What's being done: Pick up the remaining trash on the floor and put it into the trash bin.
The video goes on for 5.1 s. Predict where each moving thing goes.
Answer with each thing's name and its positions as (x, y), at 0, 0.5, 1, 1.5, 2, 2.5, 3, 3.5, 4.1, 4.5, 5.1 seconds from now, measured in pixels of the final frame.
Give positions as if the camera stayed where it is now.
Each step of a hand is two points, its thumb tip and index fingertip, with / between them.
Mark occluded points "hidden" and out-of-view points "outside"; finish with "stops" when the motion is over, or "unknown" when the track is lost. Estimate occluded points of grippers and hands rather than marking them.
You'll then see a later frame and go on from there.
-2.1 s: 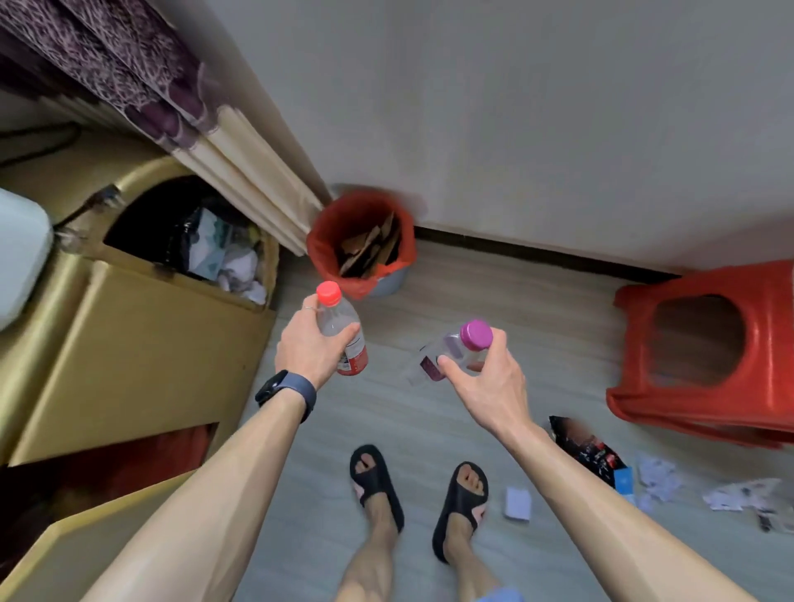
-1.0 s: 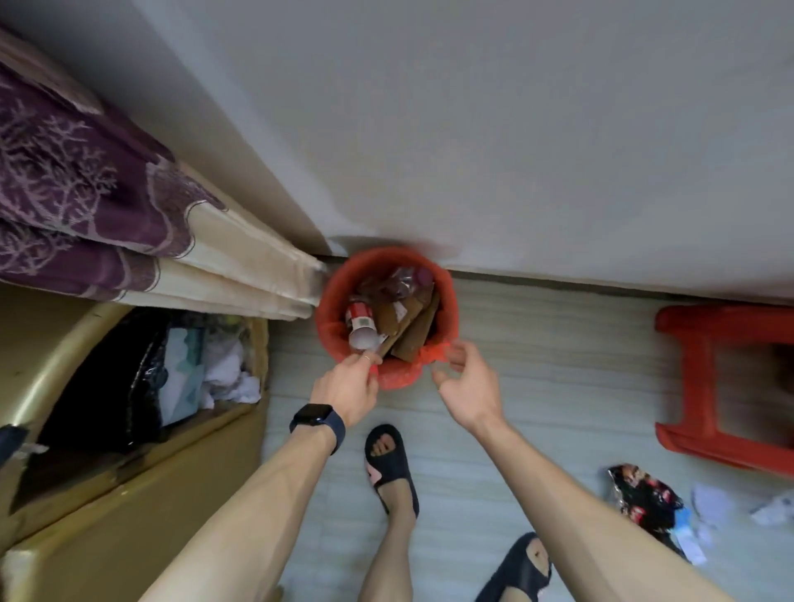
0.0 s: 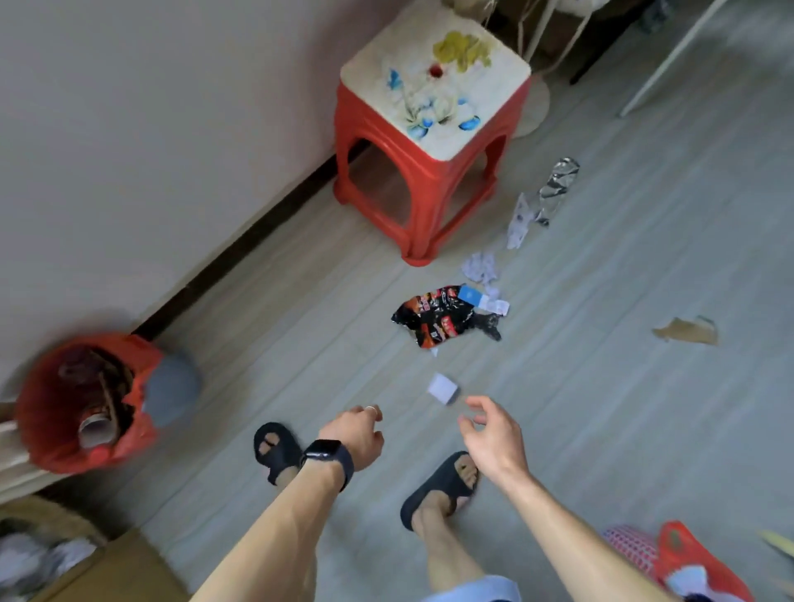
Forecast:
black and red snack bag: (434, 315) (434, 315) (434, 315) (438, 318) (444, 333) (442, 333) (475, 338) (704, 465) outside (678, 592) (659, 422)
small white box: (443, 389) (443, 389) (443, 389) (484, 383) (485, 378) (484, 378) (490, 381) (686, 489) hidden hidden hidden
perforated trash basket with red liner: (676, 568) (676, 568) (676, 568) (676, 568) (676, 568) (676, 568) (676, 568) (676, 568) (676, 568) (655, 601) (619, 403)
left hand: (379, 428)/(379, 412) (446, 395)/(444, 382) (439, 358)/(445, 332) (442, 347)/(442, 322) (444, 363)/(437, 343) (443, 355)/(439, 338) (466, 354)/(455, 352) (664, 461)/(660, 453) outside outside/(649, 601) (652, 445)/(635, 428)
right hand: (461, 421)/(462, 405) (504, 406)/(509, 390) (486, 390)/(497, 367) (484, 384)/(496, 364) (485, 382)/(497, 361) (485, 383)/(496, 362) (495, 395)/(504, 376) (675, 492)/(722, 501) outside outside (639, 444)/(650, 429)

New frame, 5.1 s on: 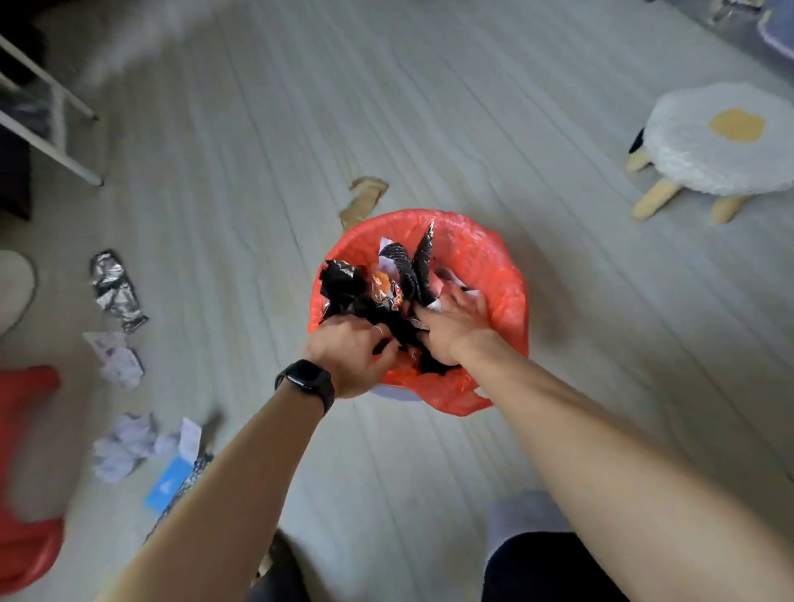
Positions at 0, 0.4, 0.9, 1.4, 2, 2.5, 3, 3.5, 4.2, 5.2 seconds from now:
black and red snack bag: (378, 307) (366, 291) (480, 228) stops
perforated trash basket with red liner: (419, 310) (432, 297) (491, 282) (491, 282) (491, 282) (491, 282) (491, 282) (491, 282) (434, 295) (511, 283)
crumpled white paper: (127, 447) (127, 447) (127, 447) (127, 447) (126, 449) (142, 468) (156, 488) (149, 418) (360, 308) (462, 292)
blue and white tag with black wrapper strip: (177, 475) (177, 475) (177, 475) (177, 475) (224, 473) (227, 469) (232, 457) (217, 380) (403, 261) (536, 241)
left hand: (398, 340)/(383, 344) (369, 334)/(351, 350) (186, 433)/(199, 419) (160, 529)/(136, 504) (164, 451)/(165, 450) (156, 509)/(149, 486) (155, 518)/(166, 507) (151, 430)/(160, 427) (381, 342)/(376, 313) (451, 310)/(428, 291)
right hand: (425, 338)/(412, 311) (405, 327)/(402, 307) (271, 380)/(261, 360) (195, 487)/(174, 450) (263, 468)/(245, 450) (255, 452)/(246, 447) (246, 470)/(258, 460) (232, 377)/(258, 386) (410, 312)/(417, 261) (495, 295)/(494, 257)

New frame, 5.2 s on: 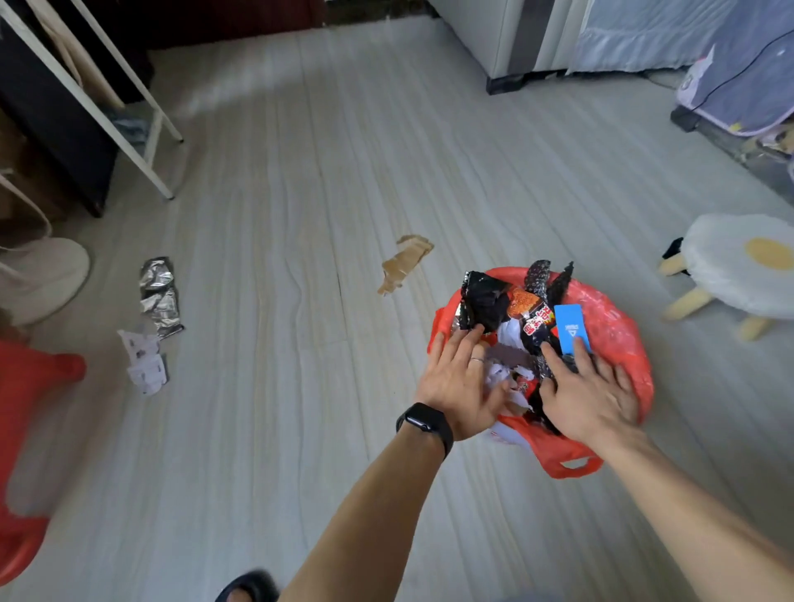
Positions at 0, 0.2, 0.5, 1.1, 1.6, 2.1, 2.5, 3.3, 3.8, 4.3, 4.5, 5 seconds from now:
perforated trash basket with red liner: (542, 362) (573, 370) (565, 393) stops
white printed paper scrap: (144, 361) (144, 361) (144, 361) (144, 361) (201, 346) (319, 346) (320, 349) (315, 311) (499, 245) (556, 333) (543, 335) (543, 335)
strip of brown tape: (404, 262) (404, 262) (404, 262) (404, 262) (404, 262) (392, 267) (367, 289) (374, 297) (546, 288) (639, 352) (620, 364) (620, 364)
left hand: (505, 381)/(480, 357) (540, 387)/(518, 354) (390, 350)/(395, 323) (182, 379)/(177, 360) (205, 377)/(207, 348) (305, 388)/(314, 364) (313, 366)/(317, 347) (312, 301)/(305, 309) (499, 231)/(505, 222) (542, 345)/(558, 323) (544, 337)/(558, 314) (356, 251)/(370, 240)
right hand: (546, 375)/(547, 338) (585, 373)/(588, 338) (456, 333)/(457, 311) (297, 393)/(304, 356) (320, 328)/(332, 312) (381, 319)/(381, 311) (359, 328)/(365, 333) (379, 290)/(377, 284) (614, 251)/(597, 241) (560, 346)/(600, 336) (552, 350)/(576, 356) (399, 252)/(409, 239)

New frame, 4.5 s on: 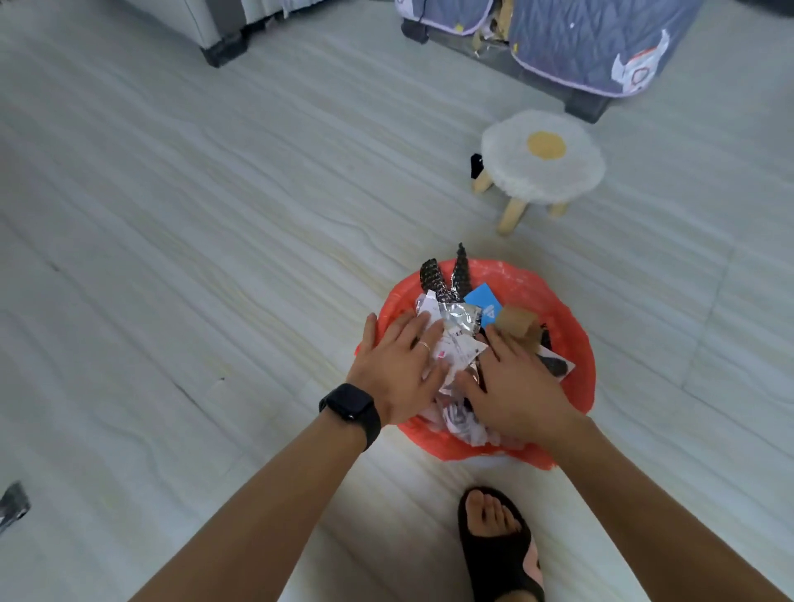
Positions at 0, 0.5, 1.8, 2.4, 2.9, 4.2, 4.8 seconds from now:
perforated trash basket with red liner: (478, 360) (478, 360) (478, 360) (478, 360) (478, 360) (476, 353) (442, 308)
silver foil wrapper: (12, 505) (12, 505) (1, 550) (133, 574) (180, 536) (414, 362) (366, 349)
left hand: (446, 359)/(441, 319) (178, 403)/(188, 369) outside outside/(61, 592) (59, 590)/(100, 547) (495, 365)/(465, 322) (436, 256)/(413, 269)
right hand: (461, 368)/(475, 344) (237, 378)/(239, 347) (131, 477)/(118, 470) (166, 482)/(162, 461) (269, 463)/(278, 461) (558, 349)/(548, 349) (544, 288)/(528, 275)

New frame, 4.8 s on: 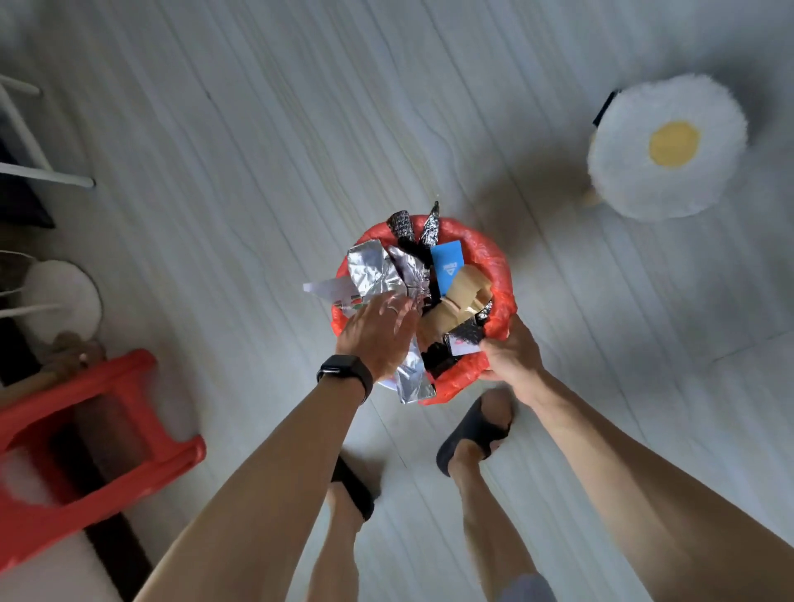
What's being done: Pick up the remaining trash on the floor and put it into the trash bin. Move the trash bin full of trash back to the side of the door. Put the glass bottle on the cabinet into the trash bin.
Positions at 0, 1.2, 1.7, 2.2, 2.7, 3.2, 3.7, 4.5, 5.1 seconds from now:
perforated trash basket with red liner: (424, 310) hidden hidden hidden outside outside outside hidden hidden
silver foil wrapper: (390, 285) outside outside outside outside outside outside hidden hidden

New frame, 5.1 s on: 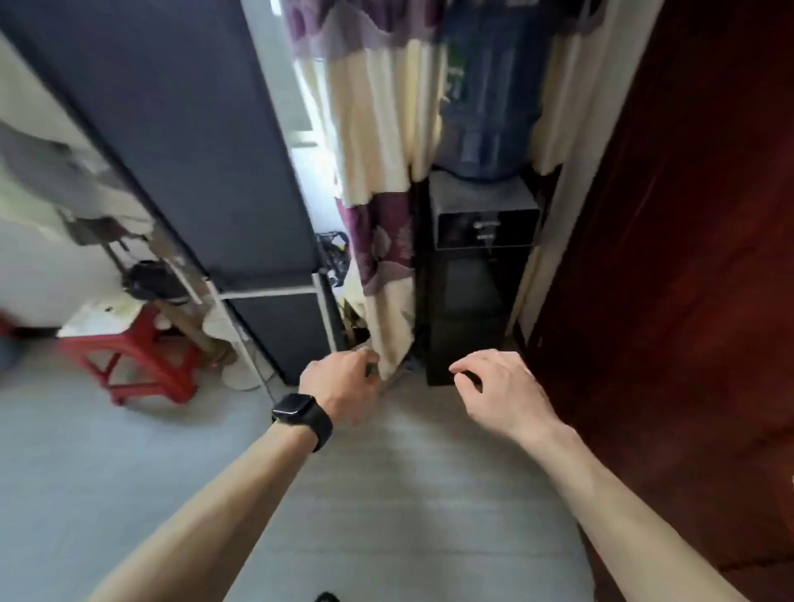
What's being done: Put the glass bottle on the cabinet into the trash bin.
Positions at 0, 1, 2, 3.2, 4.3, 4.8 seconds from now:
left hand: (377, 370)/(383, 357) outside outside outside outside outside
right hand: (461, 375)/(450, 370) outside outside outside outside outside

